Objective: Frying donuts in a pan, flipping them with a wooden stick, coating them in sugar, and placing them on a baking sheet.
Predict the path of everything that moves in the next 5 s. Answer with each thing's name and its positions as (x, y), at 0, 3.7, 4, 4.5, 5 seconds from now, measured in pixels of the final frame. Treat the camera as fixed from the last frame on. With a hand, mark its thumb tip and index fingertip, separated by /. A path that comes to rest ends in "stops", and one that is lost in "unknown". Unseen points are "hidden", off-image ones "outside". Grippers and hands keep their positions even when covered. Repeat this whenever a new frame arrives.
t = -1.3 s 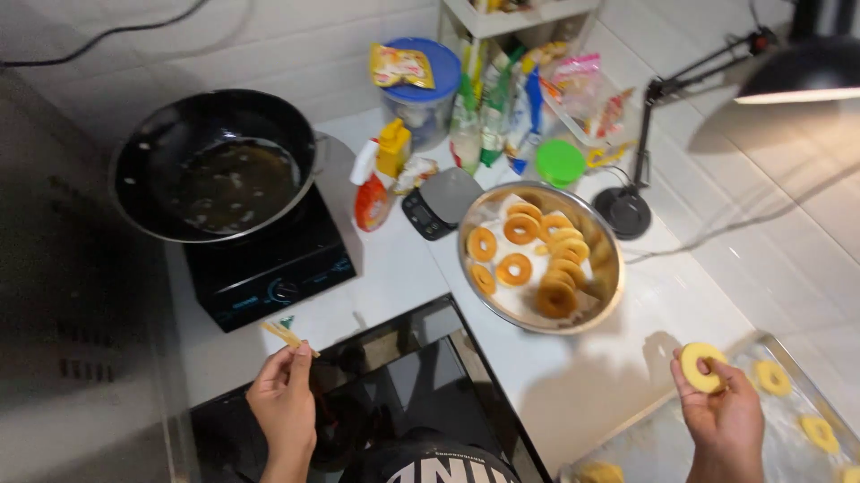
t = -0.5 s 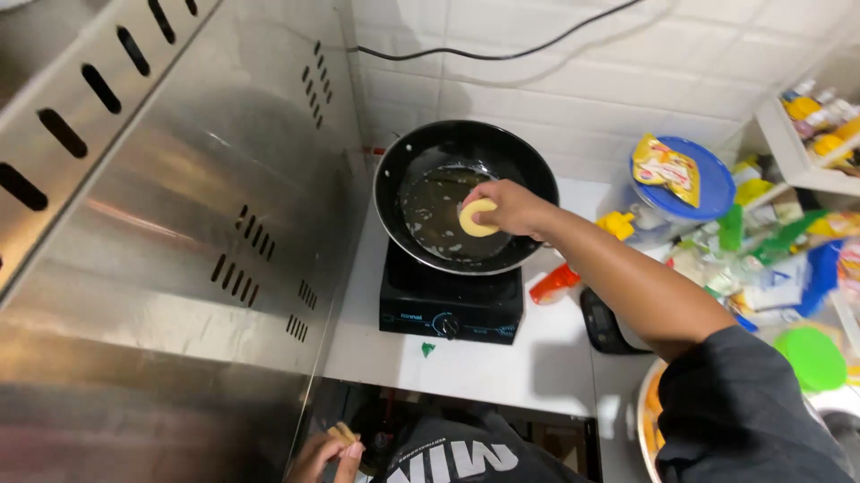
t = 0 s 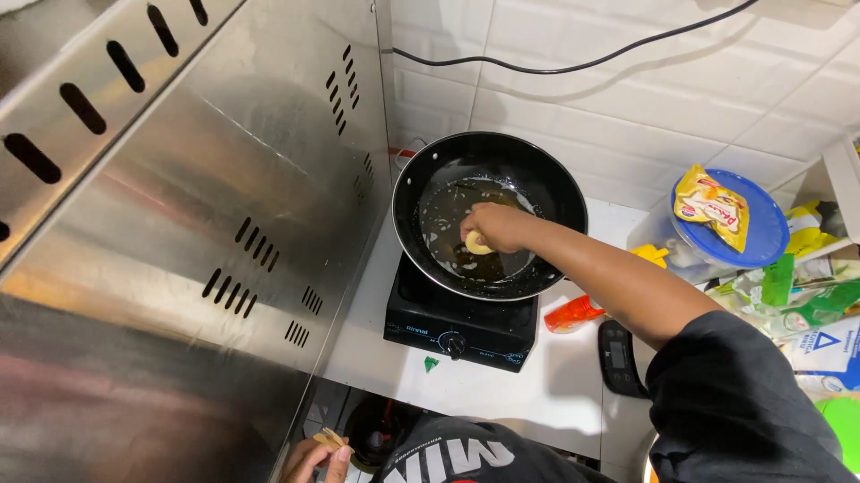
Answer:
raw dough ring: hidden outside outside (585, 277) (516, 247)
small wooden fork stick: (327, 441) (400, 432) (372, 452) (329, 481) (311, 462)
small wooden fork stick: (335, 437) (407, 430) (376, 449) (336, 480) (319, 459)
left hand: (345, 447)/(343, 451) (422, 452)/(407, 442) (390, 461)/(379, 457) (343, 480)/(343, 481) (333, 464)/(337, 458)
right hand: (479, 242)/(466, 241) outside outside (580, 279)/(579, 253) (518, 249)/(505, 245)

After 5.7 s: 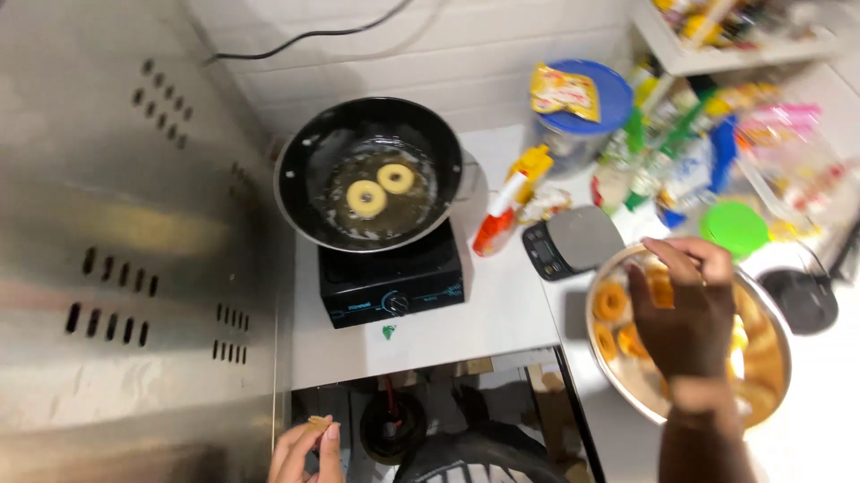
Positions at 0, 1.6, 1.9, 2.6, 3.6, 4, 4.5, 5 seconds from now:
raw dough ring: hidden outside outside outside (420, 166) (398, 172) stops
small wooden fork stick: (317, 424) hidden hidden (427, 412) hidden hidden hidden (346, 461)
small wooden fork stick: (321, 421) hidden hidden hidden hidden hidden hidden (349, 458)
right hand: (640, 263)/(650, 243) outside outside outside (415, 168)/(407, 159) (401, 160)/(396, 162) (471, 108)/(468, 95) (608, 314)/(624, 300)

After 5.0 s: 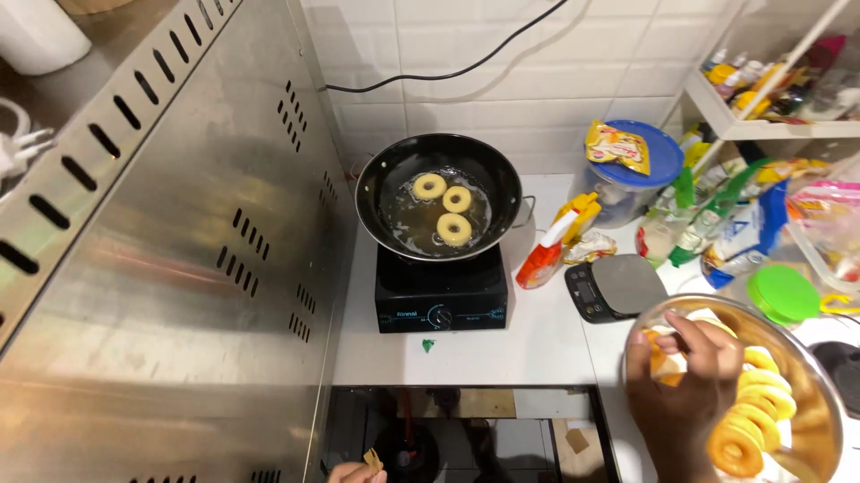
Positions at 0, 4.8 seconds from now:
left hand: (381, 470)/(383, 467) outside

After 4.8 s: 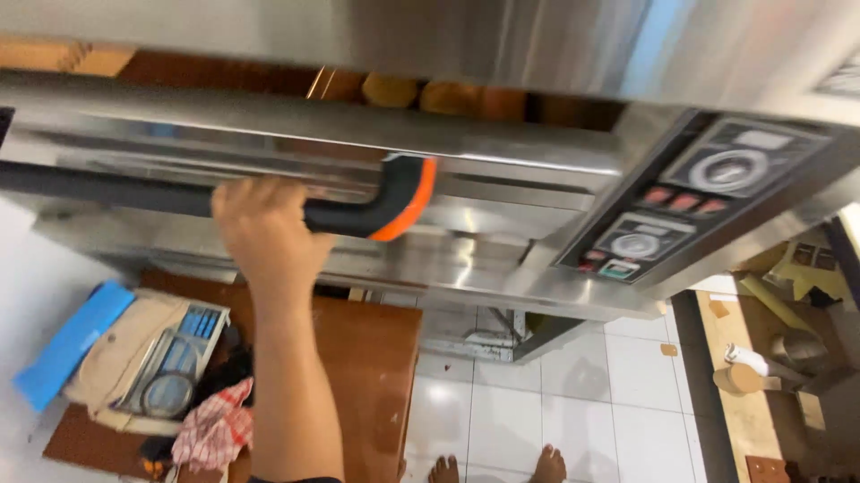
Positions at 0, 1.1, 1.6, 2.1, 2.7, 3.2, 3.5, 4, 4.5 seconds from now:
raw dough ring: hidden (721, 49) (721, 49) (721, 49) (721, 49) (721, 49) (721, 49) (731, 49) (768, 44)
small wooden fork stick: hidden hidden outside outside (804, 112) (662, 162) (605, 215) (597, 215) (649, 168)
small wooden fork stick: hidden hidden outside outside (810, 114) (760, 86) (735, 72) (699, 53) (721, 55)

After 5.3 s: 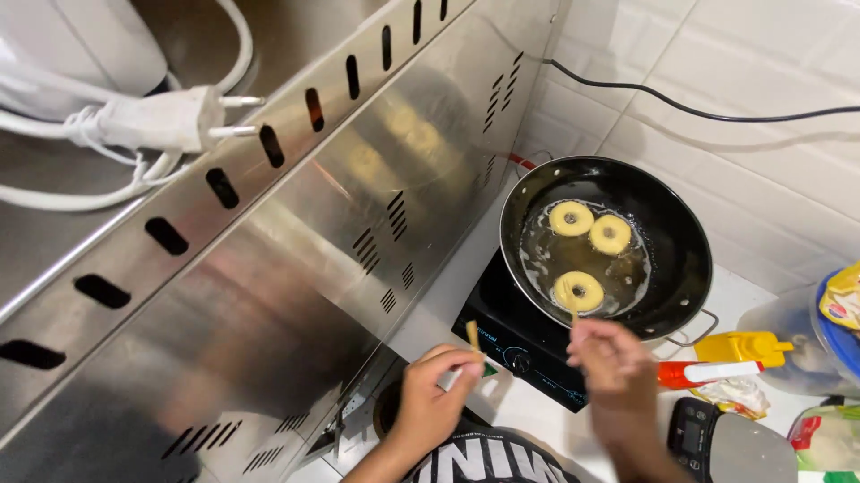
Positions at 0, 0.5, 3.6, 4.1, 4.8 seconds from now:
small wooden fork stick: (474, 339) (546, 368) outside outside (599, 414)
small wooden fork stick: (574, 313) (555, 359) outside outside (603, 416)
left hand: (479, 367)/(485, 360) (552, 392)/(559, 396) outside outside/(364, 456) (547, 444)/(549, 423)
right hand: (576, 339)/(573, 327) (554, 391)/(550, 383) outside outside (593, 446)/(584, 444)

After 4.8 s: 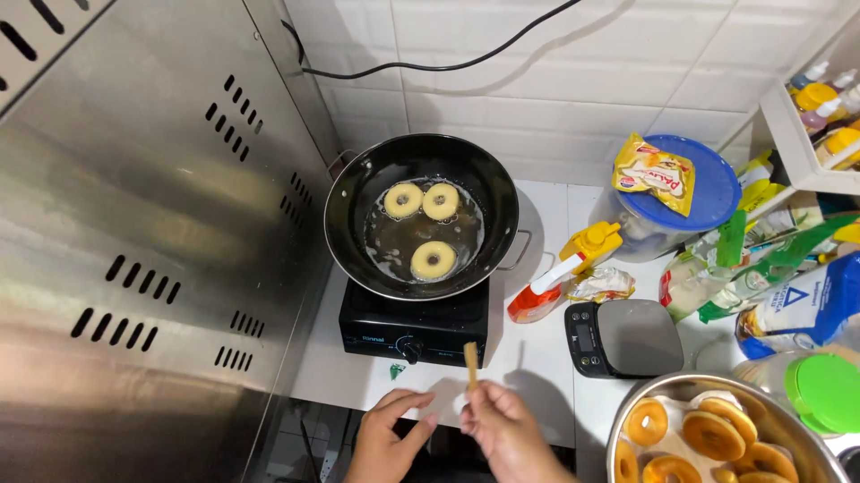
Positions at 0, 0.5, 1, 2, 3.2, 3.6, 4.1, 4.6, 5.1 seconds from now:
raw dough ring: (433, 260) (433, 260) (433, 260) (433, 260) (433, 260) (433, 260) (433, 260) (406, 261) (415, 274)
raw dough ring: (441, 201) (441, 201) (441, 201) (430, 202) (438, 217) (434, 221) (434, 221) hidden hidden
small wooden fork stick: (470, 365) (424, 357) (307, 316) (278, 370) (259, 372) (267, 353) (281, 333) (247, 402) (251, 399)
small wooden fork stick: (474, 365) (434, 358) (459, 232) (433, 196) (448, 196) (566, 202) (462, 253) (438, 260) (421, 265)
left hand: (433, 418)/(432, 397) (435, 377)/(435, 370) (319, 332)/(316, 321) (285, 395)/(287, 373) (269, 384)/(272, 373) (271, 367)/(274, 354) (284, 342)/(282, 336) (253, 409)/(252, 403) (256, 403)/(253, 401)
right hand: (474, 397)/(467, 399) (439, 383)/(435, 388) (482, 247)/(483, 247) (469, 200)/(461, 204) (483, 201)/(478, 203) (592, 232)/(610, 213) (505, 270)/(493, 254) (429, 245)/(428, 255) (426, 247)/(427, 250)

